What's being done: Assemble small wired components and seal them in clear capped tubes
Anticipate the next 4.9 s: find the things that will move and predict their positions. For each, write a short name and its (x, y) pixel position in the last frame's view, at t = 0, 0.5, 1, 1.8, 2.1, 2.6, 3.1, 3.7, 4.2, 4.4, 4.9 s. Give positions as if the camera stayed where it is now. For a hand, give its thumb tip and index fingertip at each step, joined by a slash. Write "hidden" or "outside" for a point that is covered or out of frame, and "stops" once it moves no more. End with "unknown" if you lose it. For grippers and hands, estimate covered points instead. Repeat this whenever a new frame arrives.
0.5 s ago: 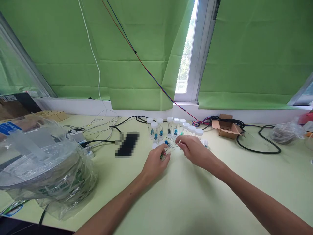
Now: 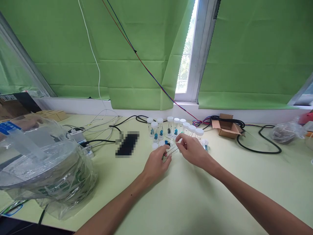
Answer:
white tube cap: (155, 146) (155, 146) (155, 146) (154, 146) (156, 149) (159, 151) (158, 148) (157, 144) (155, 144) (156, 144) (155, 146)
left hand: (170, 155)/(171, 150) (170, 156)/(172, 151) (172, 152)/(171, 151) (157, 146)/(158, 143) (157, 149)/(158, 149) (161, 153)/(161, 151) (163, 145)/(164, 147) (156, 137)/(156, 146) (162, 141)/(160, 147) (163, 142)/(161, 147) (161, 144)/(159, 149)
right hand: (179, 143)/(177, 145) (175, 141)/(176, 145) (169, 146)/(172, 141) (170, 148)/(173, 145) (168, 157)/(174, 158) (168, 159)/(171, 158) (169, 158)/(173, 159) (168, 159)/(168, 156) (169, 161)/(169, 159) stops

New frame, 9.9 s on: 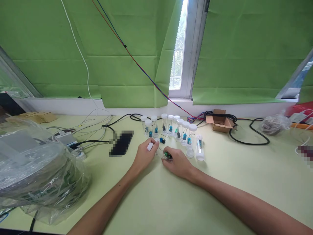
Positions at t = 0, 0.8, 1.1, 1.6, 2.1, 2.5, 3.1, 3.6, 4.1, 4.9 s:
clear tube with green component: (162, 153) (165, 149) (167, 152) (167, 150) (156, 144) (147, 139) (145, 137) stops
white tube cap: (150, 146) (158, 140) (165, 136) (168, 135) (155, 133) (145, 129) stops
blue wired component: (161, 140) (161, 140) (161, 140) (161, 140) (161, 140) (161, 140) (161, 140) hidden hidden (164, 149)
black wired component: (164, 142) (164, 142) (164, 142) (164, 142) (164, 142) (164, 142) (164, 142) hidden hidden (167, 150)
left hand: (158, 142)/(156, 148) (154, 139)/(158, 139) (156, 140)/(158, 142) (167, 155)/(166, 148) (159, 148)/(155, 146) (150, 142)/(146, 141) (158, 144)/(158, 143) (167, 140)/(169, 138) (169, 142)/(169, 142) (166, 152)/(169, 141)
right hand: (165, 160)/(164, 158) (160, 154)/(160, 146) (162, 149)/(164, 138) (164, 141)/(167, 138) (164, 150)/(163, 142) (162, 165)/(161, 162) (162, 167)/(162, 165) (162, 164)/(163, 165) (162, 163)/(163, 167) (165, 165)/(165, 168)

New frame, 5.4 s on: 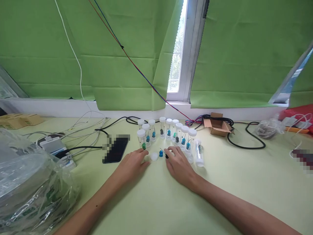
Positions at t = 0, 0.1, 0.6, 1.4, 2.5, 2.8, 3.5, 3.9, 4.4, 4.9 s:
blue wired component: (161, 154) (161, 154) (163, 159) (162, 161) (151, 153) (153, 156) (158, 156) (163, 160) (164, 163) (164, 165)
left hand: (149, 161)/(149, 158) (148, 160)/(149, 161) (152, 161)/(153, 168) (159, 156)/(160, 160) (156, 154)/(154, 153) (158, 156)/(156, 154) (163, 158)/(161, 155) (167, 162)/(166, 160) (166, 161)/(168, 161) (166, 161)/(168, 163)
right hand: (169, 158)/(163, 151) (168, 159)/(161, 150) (165, 161)/(161, 160) (165, 164)/(158, 157) (157, 169)/(155, 172) (158, 169)/(157, 174) (166, 158)/(165, 161) stops

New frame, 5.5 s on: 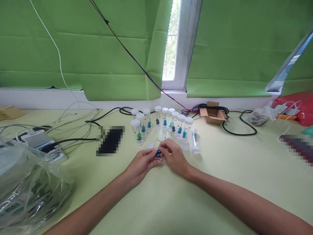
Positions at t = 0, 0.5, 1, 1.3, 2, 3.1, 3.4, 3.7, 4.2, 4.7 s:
left hand: (160, 149)/(162, 152) (159, 149)/(162, 151) (157, 149)/(160, 150) (156, 149)/(160, 149) (155, 149)/(160, 149) (156, 149)/(161, 149) (155, 148)/(159, 149) stops
right hand: (161, 147)/(160, 151) (161, 147)/(159, 151) (161, 146)/(158, 151) (160, 147)/(156, 150) (161, 147)/(156, 150) (161, 146)/(157, 150) (164, 144)/(161, 146) (165, 145)/(161, 144) (164, 143)/(160, 141) (166, 138)/(162, 140)

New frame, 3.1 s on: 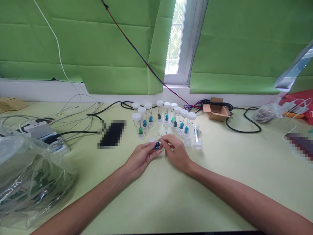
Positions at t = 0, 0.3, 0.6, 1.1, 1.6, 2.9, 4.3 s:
right hand: (162, 141)/(158, 144) (165, 138)/(162, 141) (166, 140)/(161, 139) (165, 138)/(161, 136) (167, 133)/(163, 135) (170, 136)/(165, 136) (154, 130)/(157, 132)

